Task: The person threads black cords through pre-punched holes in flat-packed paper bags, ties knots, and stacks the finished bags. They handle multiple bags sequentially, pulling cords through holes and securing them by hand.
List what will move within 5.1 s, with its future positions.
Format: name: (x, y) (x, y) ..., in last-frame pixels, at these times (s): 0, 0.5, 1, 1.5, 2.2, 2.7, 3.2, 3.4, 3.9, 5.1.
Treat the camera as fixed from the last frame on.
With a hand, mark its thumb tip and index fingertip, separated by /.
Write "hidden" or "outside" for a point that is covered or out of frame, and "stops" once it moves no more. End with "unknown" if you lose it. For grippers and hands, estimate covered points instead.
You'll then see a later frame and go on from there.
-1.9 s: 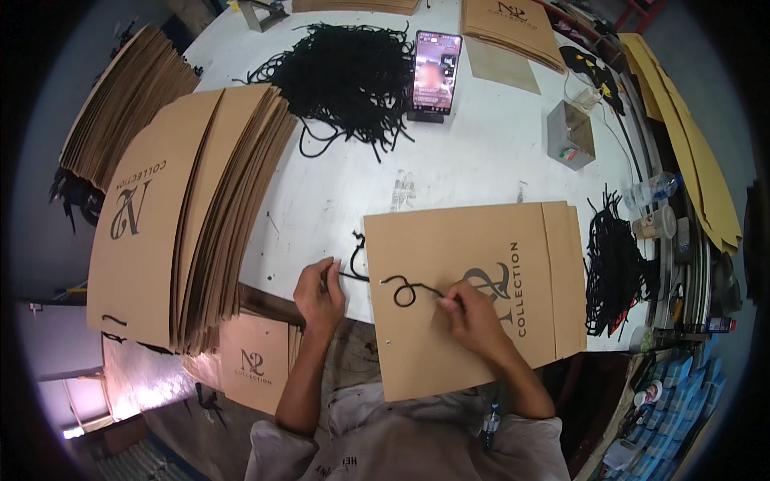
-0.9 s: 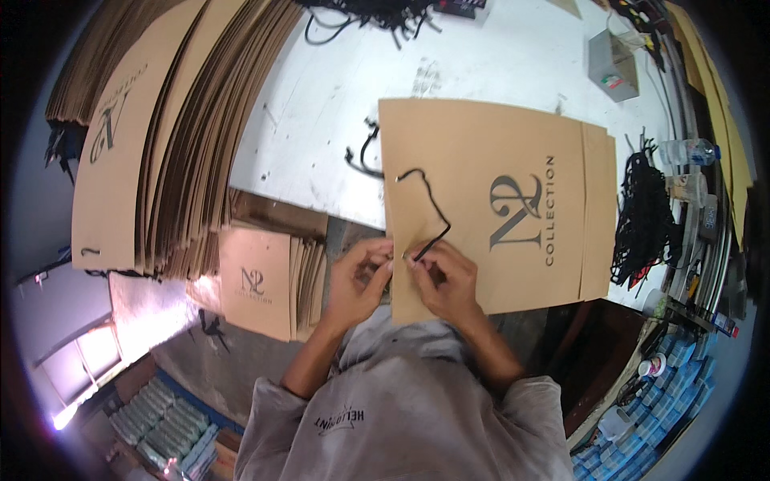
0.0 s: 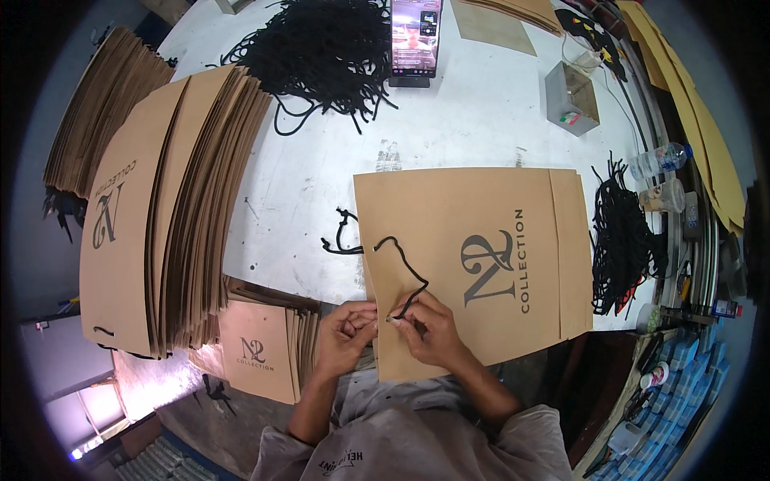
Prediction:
brown paper bag with logo: (472, 265) (472, 264) (473, 263) (473, 264) (473, 264) (473, 264) (473, 264) (473, 264) (473, 264) (435, 306)
black cord: (409, 267) (408, 265) (409, 266) (381, 289) (377, 289) (380, 292) (378, 292) (380, 292) (375, 293) (334, 347)
left hand: (377, 325)/(375, 305) (373, 324)/(375, 306) (375, 318)/(378, 304) (331, 340)/(331, 331) (348, 323)/(348, 324) (353, 324)/(348, 311) (353, 322)/(351, 314) (361, 326)/(360, 316) (346, 324)/(348, 320) (318, 336)/(318, 338)
right hand: (397, 319)/(397, 314) (395, 315)/(397, 311) (393, 312)/(397, 311) (362, 338)/(356, 322) (362, 323)/(360, 318) (375, 313)/(370, 313) (369, 327)/(369, 323) (375, 319)/(373, 321) (368, 328)/(363, 318) (484, 297)/(499, 279)

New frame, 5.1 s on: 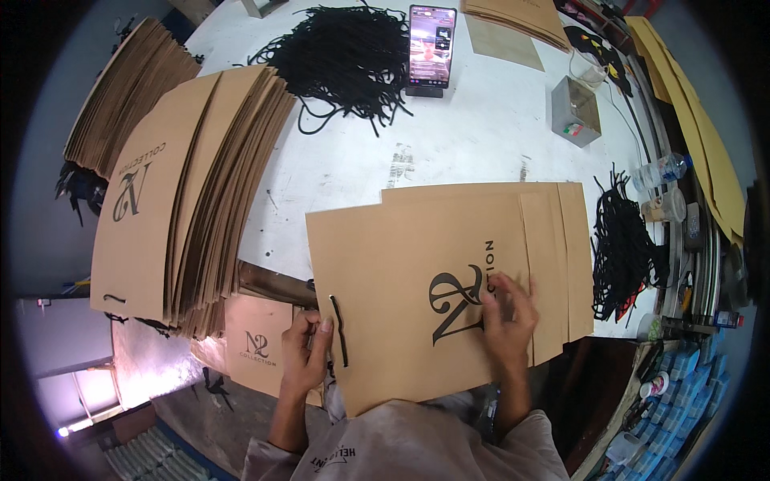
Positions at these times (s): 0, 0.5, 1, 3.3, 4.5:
brown paper bag with logo: (439, 301) hidden (120, 221) (156, 173) (156, 173)
black cord: (340, 332) hidden (95, 320) (112, 283) (112, 283)
brown paper bag with logo: (505, 228) (505, 228) (505, 228) (505, 228) (481, 260)
right hand: (486, 294)/(501, 277) (559, 292)/(562, 280) (559, 296)/(559, 286) (614, 260)/(617, 257) (431, 255)/(427, 241)

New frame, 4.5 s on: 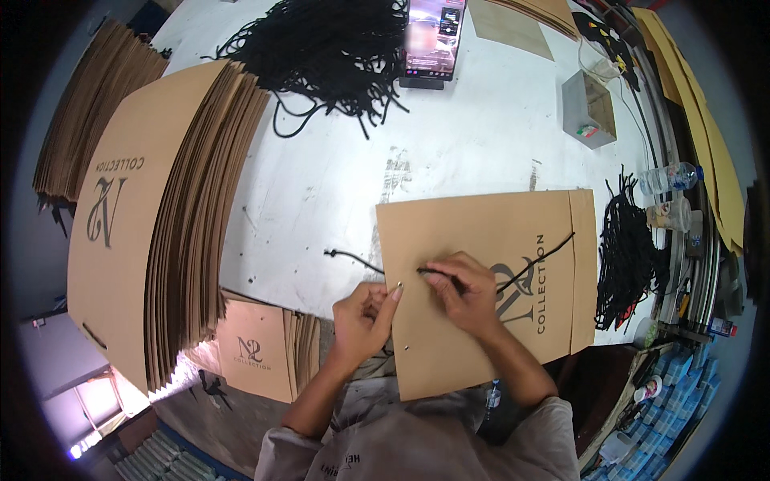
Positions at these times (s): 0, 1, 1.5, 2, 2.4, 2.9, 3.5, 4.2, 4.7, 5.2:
brown paper bag with logo: (487, 286) (483, 281) (481, 297) (484, 309) stops
black cord: (505, 283) (494, 291) (483, 299) (424, 289) (457, 318) (463, 320) (456, 312) (447, 303) (428, 290) (430, 286)
left hand: (396, 293)/(391, 295) (398, 296)/(381, 266) (389, 291)/(391, 266) (326, 292)/(330, 284) (370, 306)/(373, 294) (377, 288)/(378, 290) (370, 289)/(366, 285) (357, 292)/(362, 288) (317, 296)/(310, 289) (398, 338)/(391, 330)
right hand: (432, 278)/(428, 264) (425, 283)/(424, 274) (411, 287)/(411, 281) (410, 287)/(409, 279) (384, 319)/(380, 305) (390, 312)/(391, 306) (387, 293)/(382, 287) (383, 296)/(380, 288) (490, 304)/(493, 280) (526, 305)/(531, 303)

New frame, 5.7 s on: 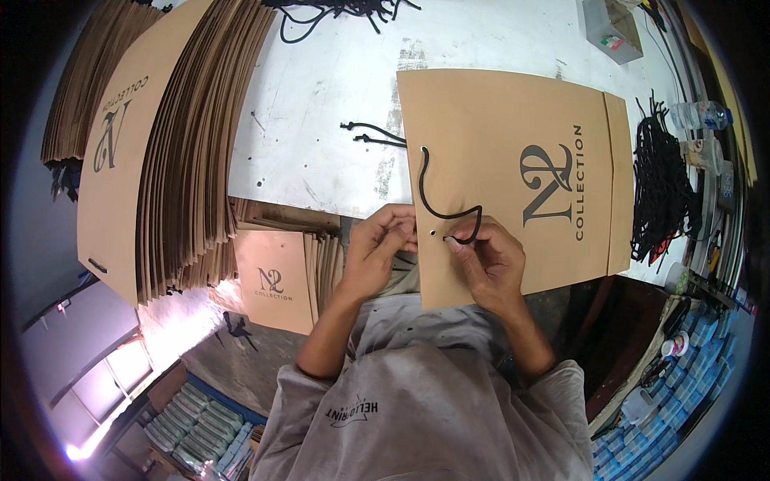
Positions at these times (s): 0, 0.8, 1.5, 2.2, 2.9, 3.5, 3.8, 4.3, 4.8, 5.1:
brown paper bag with logo: (522, 185) (519, 178) (519, 178) (519, 178) (519, 178) (519, 178) (509, 184) (491, 217) (153, 75) (132, 125)
black cord: (431, 207) (450, 199) (428, 200) (424, 191) (425, 193) (410, 191) (414, 194) (384, 234) (75, 335) (87, 276)
left hand: (410, 224)/(420, 214) (334, 224)/(334, 218) (374, 233)/(375, 221) (388, 232)/(394, 224) (405, 235)/(408, 222) (351, 277)/(348, 273) (345, 241)/(342, 222) (360, 239)/(361, 221) (83, 306)/(90, 305) (94, 271)/(96, 266)
right hand: (455, 239)/(460, 233) (455, 233)/(468, 215) (400, 253)/(401, 244) (402, 242)/(399, 233) (419, 229)/(412, 229) (406, 246)/(403, 221) (511, 229)/(535, 189) (720, 301)/(736, 273) (716, 253)/(718, 237) (659, 201)/(656, 184)

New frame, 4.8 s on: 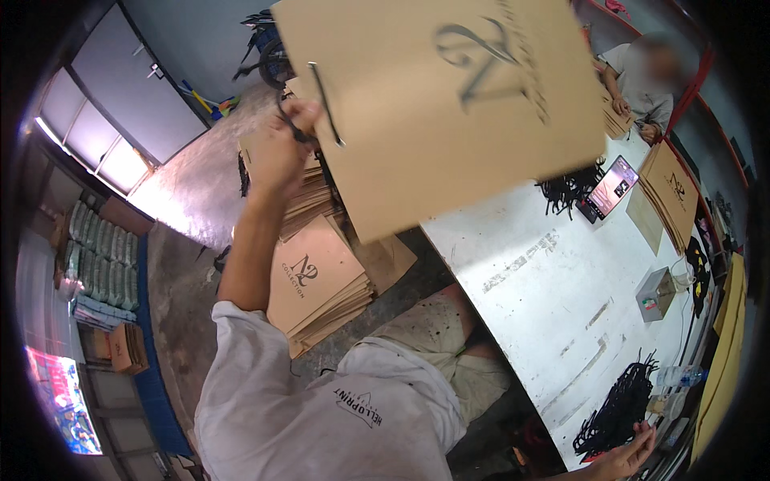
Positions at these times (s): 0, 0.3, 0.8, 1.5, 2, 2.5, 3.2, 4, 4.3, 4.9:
brown paper bag with logo: (445, 96) (373, 87) (399, 93) (410, 87) stops
black cord: (326, 105) (304, 101) (321, 100) stops
stack of flat brown paper bags: (313, 283) (313, 283) (313, 283) (313, 283) (313, 283) (327, 300) (313, 302) (275, 285) (306, 319) (271, 337)
left hand: (318, 107)/(319, 115) (291, 104)/(294, 105) (310, 102)/(308, 109) (337, 255)/(331, 259) (355, 284)/(359, 261) (341, 288)/(344, 265) (323, 295)/(338, 271) (278, 310)/(286, 292) (270, 328)/(261, 309) (221, 348)/(202, 317)
right hand: (648, 433)/(653, 427) (620, 394)/(623, 386) (592, 365)/(594, 360) (461, 293)/(482, 266) (437, 276)/(468, 246) (434, 280)/(462, 243) (436, 280)/(464, 244) (446, 263)/(472, 233) (364, 335)/(363, 278) (284, 348)/(285, 315)

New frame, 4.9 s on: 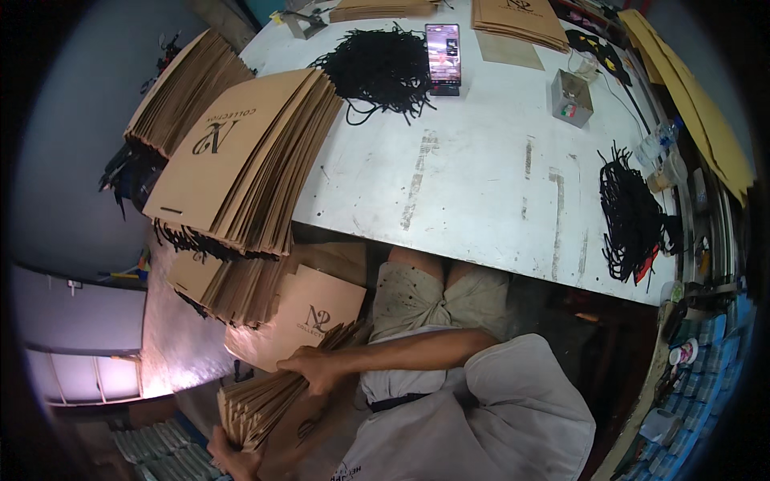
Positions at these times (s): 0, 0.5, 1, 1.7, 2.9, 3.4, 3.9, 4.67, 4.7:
stack of flat brown paper bags: (289, 397) (358, 372) (581, 151) outside outside (542, 85) (558, 72) (555, 108) (557, 107)
left hand: (265, 433)/(236, 421) (223, 422)/(164, 382) (331, 234)/(287, 187) (386, 181)/(376, 158) (390, 211)/(386, 179) (377, 201)/(372, 169) (361, 199)/(354, 169) stops
right hand: (309, 397)/(288, 372) (311, 472)/(245, 438) (495, 243)/(447, 159) (524, 201)/(488, 146) (507, 185)/(468, 39) (640, 261)/(669, 210) (628, 242)/(620, 194) (618, 246)/(608, 200) (617, 242)/(606, 200)

